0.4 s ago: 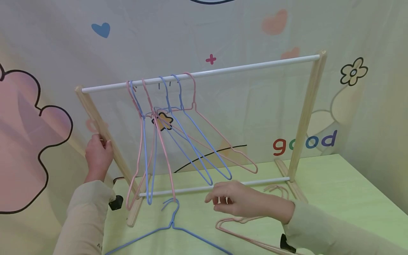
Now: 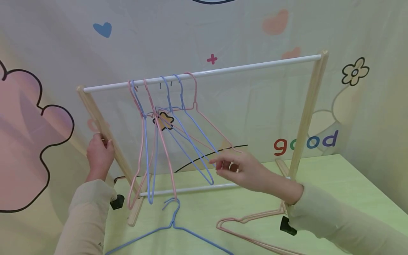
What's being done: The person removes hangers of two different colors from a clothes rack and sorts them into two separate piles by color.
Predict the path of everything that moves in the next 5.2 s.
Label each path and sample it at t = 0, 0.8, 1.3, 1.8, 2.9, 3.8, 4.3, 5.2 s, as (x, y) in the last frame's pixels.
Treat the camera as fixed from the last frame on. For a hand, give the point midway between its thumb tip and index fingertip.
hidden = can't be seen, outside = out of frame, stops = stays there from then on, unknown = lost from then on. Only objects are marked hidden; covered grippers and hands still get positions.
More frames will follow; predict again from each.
pink wire hanger: (197, 123) (197, 123) (197, 123) (201, 116) (233, 105) (270, 112) (284, 133) (283, 177)
right hand: (216, 167) (222, 131) (222, 137) (231, 128) (269, 109) (307, 115) (321, 135) (316, 173)

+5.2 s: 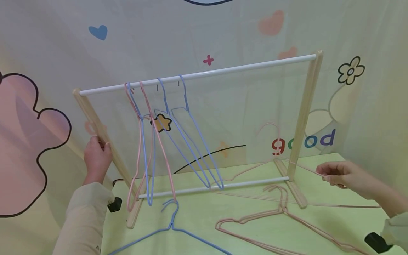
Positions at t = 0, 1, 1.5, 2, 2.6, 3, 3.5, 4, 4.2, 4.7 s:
pink wire hanger: (280, 177) (281, 212) (282, 220) (281, 222) stops
right hand: (313, 172) (317, 206) (316, 215) unknown

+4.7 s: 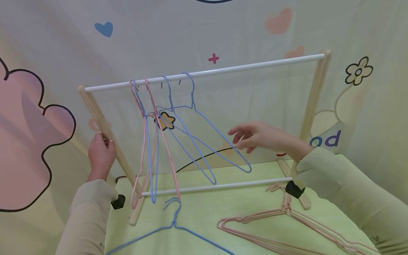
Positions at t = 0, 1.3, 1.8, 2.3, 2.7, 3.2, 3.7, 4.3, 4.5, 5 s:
blue wire hanger: (196, 122) (210, 115) (231, 118) (241, 140) (241, 160) (233, 180) (218, 199) (204, 215) (198, 220) (183, 230)
right hand: (232, 140) (250, 144) (272, 146) (283, 163) (283, 178) (273, 193) (260, 209) (248, 224) (245, 227) (233, 233)

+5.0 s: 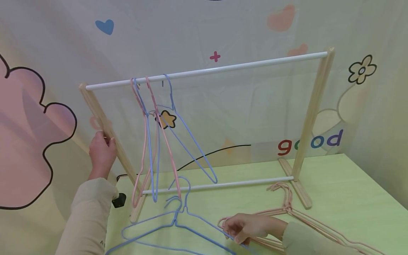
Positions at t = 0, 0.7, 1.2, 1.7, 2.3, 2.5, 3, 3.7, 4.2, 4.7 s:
blue wire hanger: (184, 229) (172, 236) (173, 234) (174, 239) stops
blue wire hanger: (177, 125) (177, 125) (177, 125) (177, 125) (177, 125) (177, 125) (177, 125) (177, 125) (177, 126) (183, 117)
right hand: (233, 233) (218, 236) (215, 234) (214, 232) (214, 217) (215, 201) (218, 167) (207, 148) (201, 150) (214, 149)

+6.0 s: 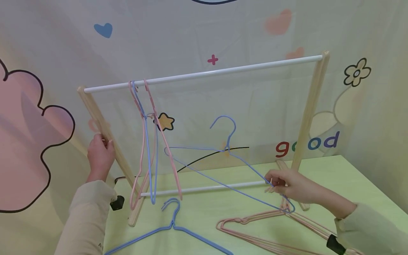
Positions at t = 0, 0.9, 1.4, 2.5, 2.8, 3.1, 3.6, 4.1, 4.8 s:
blue wire hanger: (226, 166) (197, 219) (180, 231) (173, 237) (172, 241) stops
right hand: (266, 184) (246, 222) (230, 232) (213, 233) (216, 234) (213, 224) (202, 188) (190, 158) (170, 145)

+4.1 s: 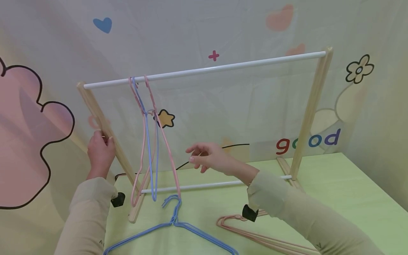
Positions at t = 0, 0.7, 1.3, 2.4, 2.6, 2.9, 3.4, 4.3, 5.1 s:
pink wire hanger: (159, 127) (159, 127) (159, 128) (206, 136) (224, 143) (239, 156) (255, 179) (278, 213) (284, 222)
right hand: (191, 155) (170, 142) (167, 144) (235, 158) (250, 160) (266, 166) (286, 184) (313, 212) (320, 219)

